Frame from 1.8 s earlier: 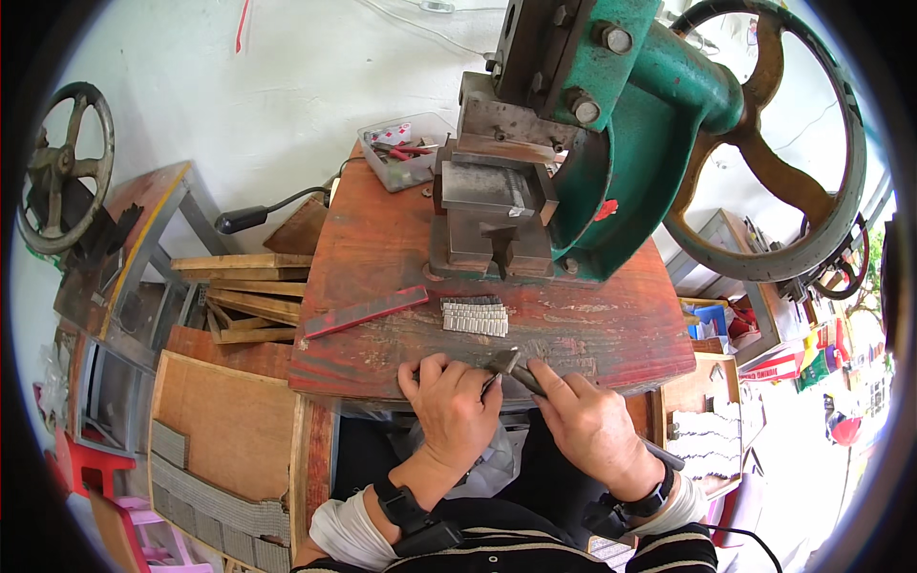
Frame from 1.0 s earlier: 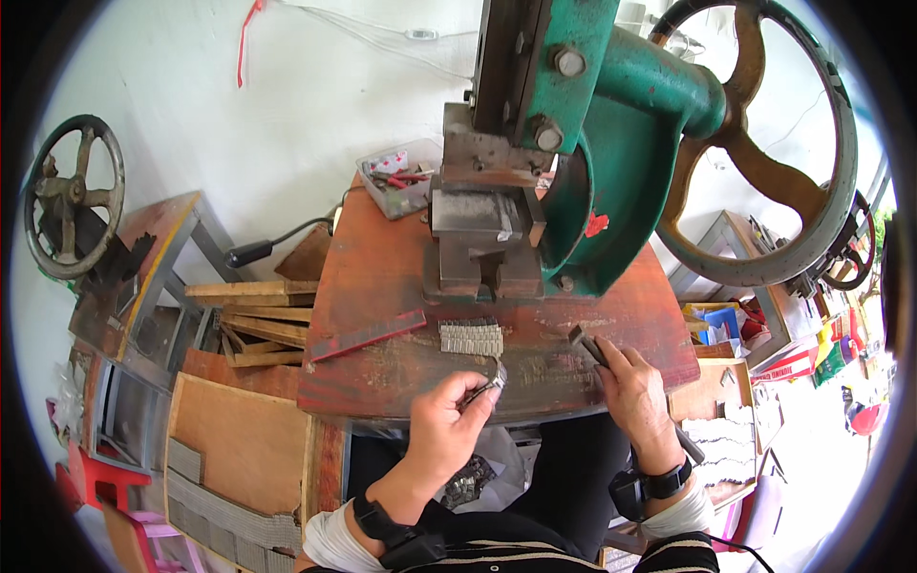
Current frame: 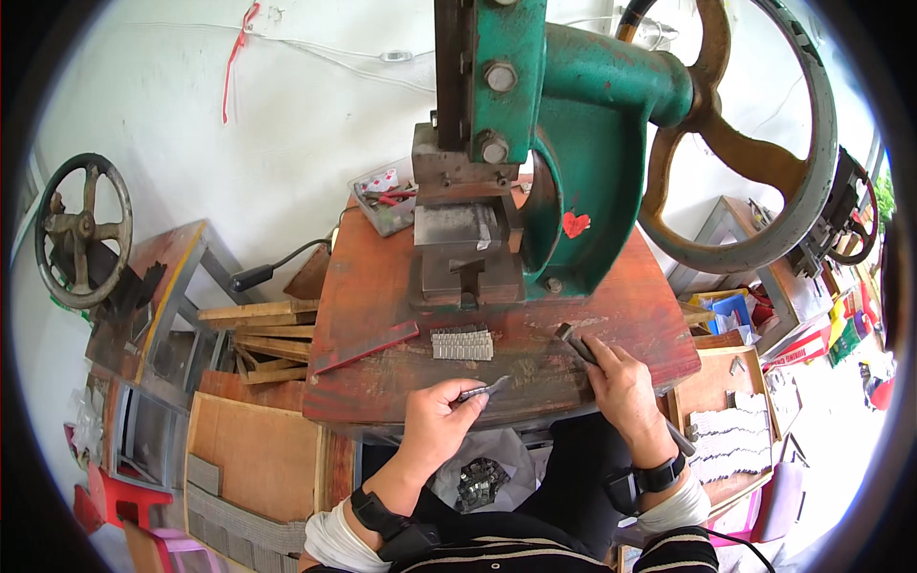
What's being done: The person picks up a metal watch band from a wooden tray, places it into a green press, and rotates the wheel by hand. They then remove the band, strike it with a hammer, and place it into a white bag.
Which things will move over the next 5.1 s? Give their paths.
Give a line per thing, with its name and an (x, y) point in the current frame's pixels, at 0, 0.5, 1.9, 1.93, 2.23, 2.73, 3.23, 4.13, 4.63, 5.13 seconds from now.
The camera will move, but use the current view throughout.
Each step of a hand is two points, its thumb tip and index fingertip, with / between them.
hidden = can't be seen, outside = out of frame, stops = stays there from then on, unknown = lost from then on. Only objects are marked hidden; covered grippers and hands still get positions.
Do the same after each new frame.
hammer: (616, 381) (539, 418) (626, 353) stops
single metal watch band: (484, 388) (466, 410) (490, 472) (490, 473) hidden hidden hidden hidden hidden hidden
bunch of metal watch bands: (461, 344) (461, 344) (461, 344) (461, 344) (461, 344) (465, 346) (465, 346) (476, 377) (489, 374) (497, 370)
left hand: (488, 400)/(487, 391) (473, 410)/(464, 407) (487, 486)/(488, 477) (486, 488)/(487, 479) (470, 449)/(471, 436) (447, 366)/(438, 347) (449, 362)/(444, 333) (466, 382)/(455, 365) (484, 390)/(479, 371) (484, 376)/(482, 358)
right hand: (588, 368)/(589, 336) (522, 426)/(516, 388) (599, 351)/(590, 325) (597, 350)/(589, 325) (522, 365)/(511, 345) (486, 363)/(485, 334) (485, 357)/(477, 320) (490, 385)/(489, 351) (505, 393)/(505, 363) (511, 386)/(513, 368)

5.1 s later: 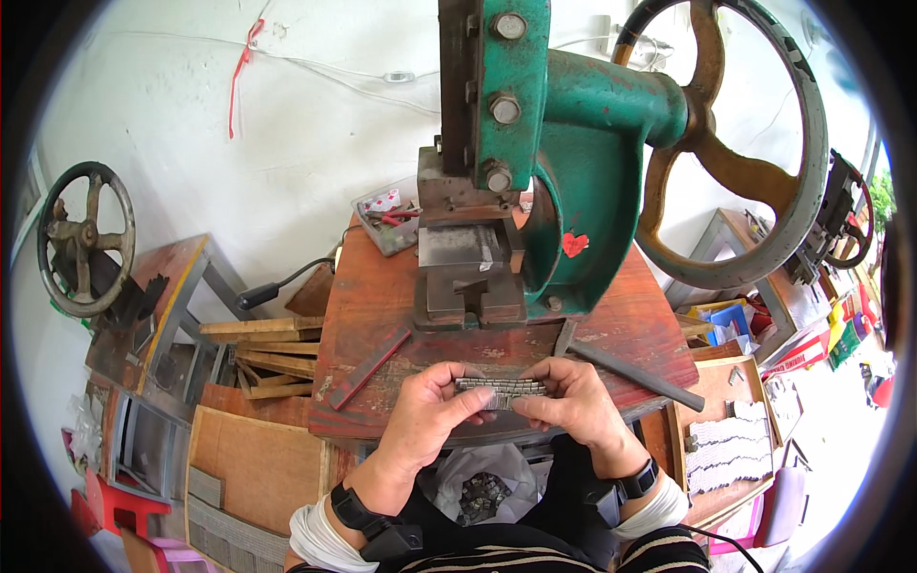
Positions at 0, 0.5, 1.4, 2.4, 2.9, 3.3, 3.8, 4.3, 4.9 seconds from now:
hammer: (625, 370) (625, 370) (620, 366) (544, 416) (580, 379) stops
bunch of metal watch bands: (500, 388) (498, 394) (471, 421) (465, 407) (472, 405) (461, 409) stops
left hand: (488, 394)/(486, 377) (478, 389)/(484, 381) (466, 420)/(465, 415) (466, 408)/(459, 407) (473, 409)/(465, 404) (465, 409)/(457, 408) (462, 412)/(454, 407) stops
right hand: (514, 403)/(515, 386) (513, 410)/(514, 389) (609, 356)/(615, 329) (514, 420)/(511, 387) (547, 385)/(542, 357) (500, 417)/(471, 398) (500, 417)/(470, 397) (505, 413)/(476, 396) (497, 418)/(466, 402)

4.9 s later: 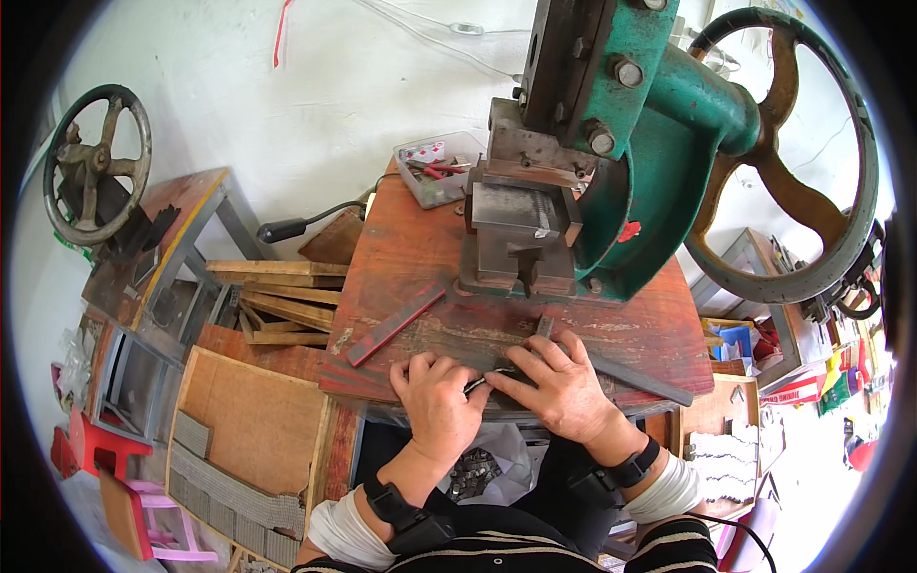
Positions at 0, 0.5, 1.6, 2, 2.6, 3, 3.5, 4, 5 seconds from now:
hammer: (612, 370) (612, 370) (612, 370) (612, 370) (612, 370) (612, 370) (612, 370) (612, 370) (571, 405)
bunch of metal watch bands: (479, 381) (474, 385) (475, 384) (476, 382) (502, 383) (559, 388) (507, 389) (495, 378) (488, 390)
left hand: (484, 384)/(473, 380) (478, 390)/(466, 386) (477, 394)/(463, 389) (477, 394)/(461, 387) (492, 391)/(486, 381) (541, 397)/(539, 378) (502, 398)/(499, 382) (487, 388)/(480, 382) (492, 393)/(484, 391)
right hand: (524, 394)/(495, 374) (519, 395)/(493, 373) (522, 396)/(496, 374) (524, 391)/(503, 371) (539, 386)/(527, 342) (604, 394)/(605, 328) (543, 390)/(535, 349) (523, 379)/(518, 345) (551, 407)/(540, 366)

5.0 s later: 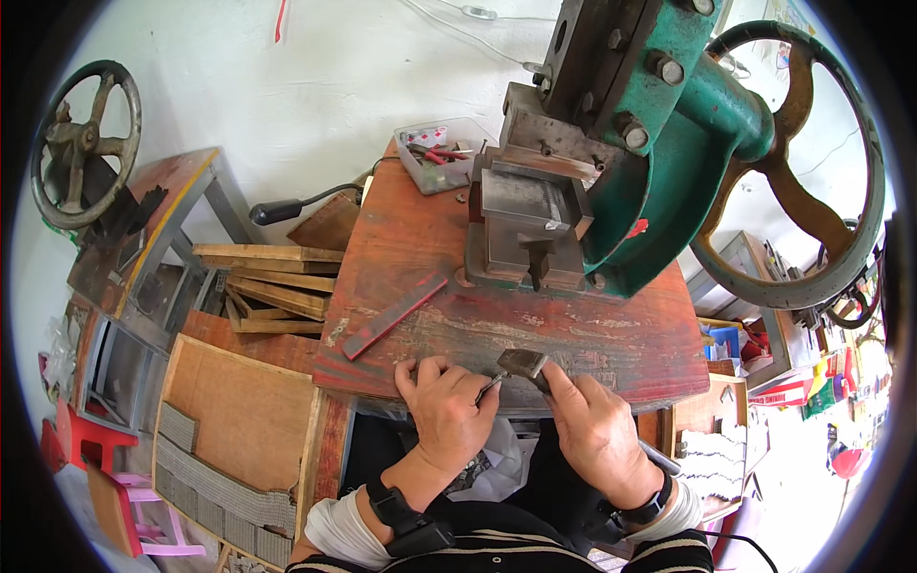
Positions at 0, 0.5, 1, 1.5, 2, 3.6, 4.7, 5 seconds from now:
hammer: (576, 401) (575, 404) (577, 398) (568, 414) (583, 402) (637, 344) stops
bunch of metal watch bands: (490, 384) (490, 384) (491, 382) (482, 389) (488, 386) (201, 428) (212, 437) (217, 442)
left hand: (494, 387)/(486, 385) (493, 387)/(483, 385) (489, 388)/(482, 384) (488, 391)/(478, 384) (477, 395)/(467, 388) (211, 441)/(193, 435) (213, 439)/(200, 434) (201, 438)/(196, 439)
right hand: (556, 403)/(548, 361) (548, 406)/(545, 362) (549, 402)/(546, 354) (540, 414)/(533, 369) (572, 402)/(559, 367) (653, 337)/(648, 317) stops

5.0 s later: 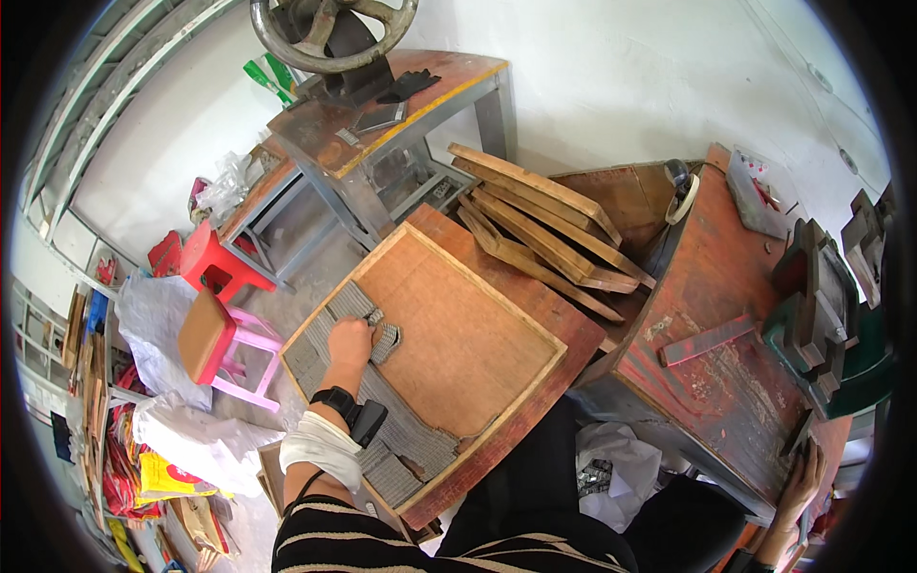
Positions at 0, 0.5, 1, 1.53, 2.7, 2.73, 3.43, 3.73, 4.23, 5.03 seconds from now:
bunch of metal watch bands: (385, 341) (385, 341) (380, 331) (374, 324) (359, 324) (364, 322) (413, 302) (732, 403) (750, 418) (743, 420)
left hand: (371, 329)/(363, 327) (374, 332)/(368, 331) (388, 344)/(374, 322) (378, 338)/(361, 318) (377, 335)/(360, 324) (376, 335)/(359, 324) (422, 313)/(415, 297) (719, 423)/(737, 382) (720, 436)/(761, 384) (720, 438)/(749, 395)

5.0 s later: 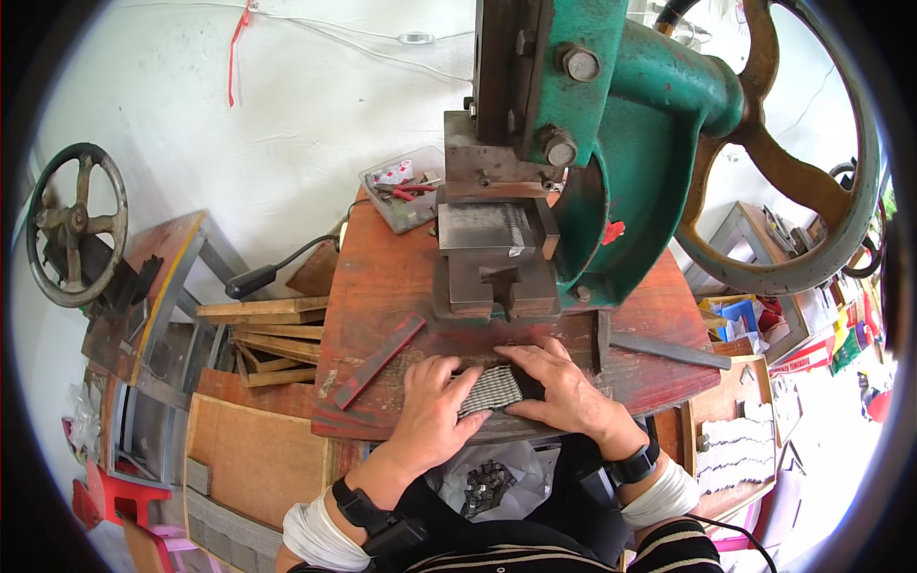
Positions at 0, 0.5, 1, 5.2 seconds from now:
bunch of metal watch bands: (490, 390) (506, 255) (504, 217) (500, 201)
flat red and grey bar: (380, 361) hidden hidden (475, 219)
left hand: (484, 416)/(477, 369) (495, 280)/(470, 223) (421, 310)/(385, 275) (492, 228)/(409, 196)
right hand: (515, 406)/(503, 349) (533, 285)/(546, 226) (528, 233)/(542, 217) unknown

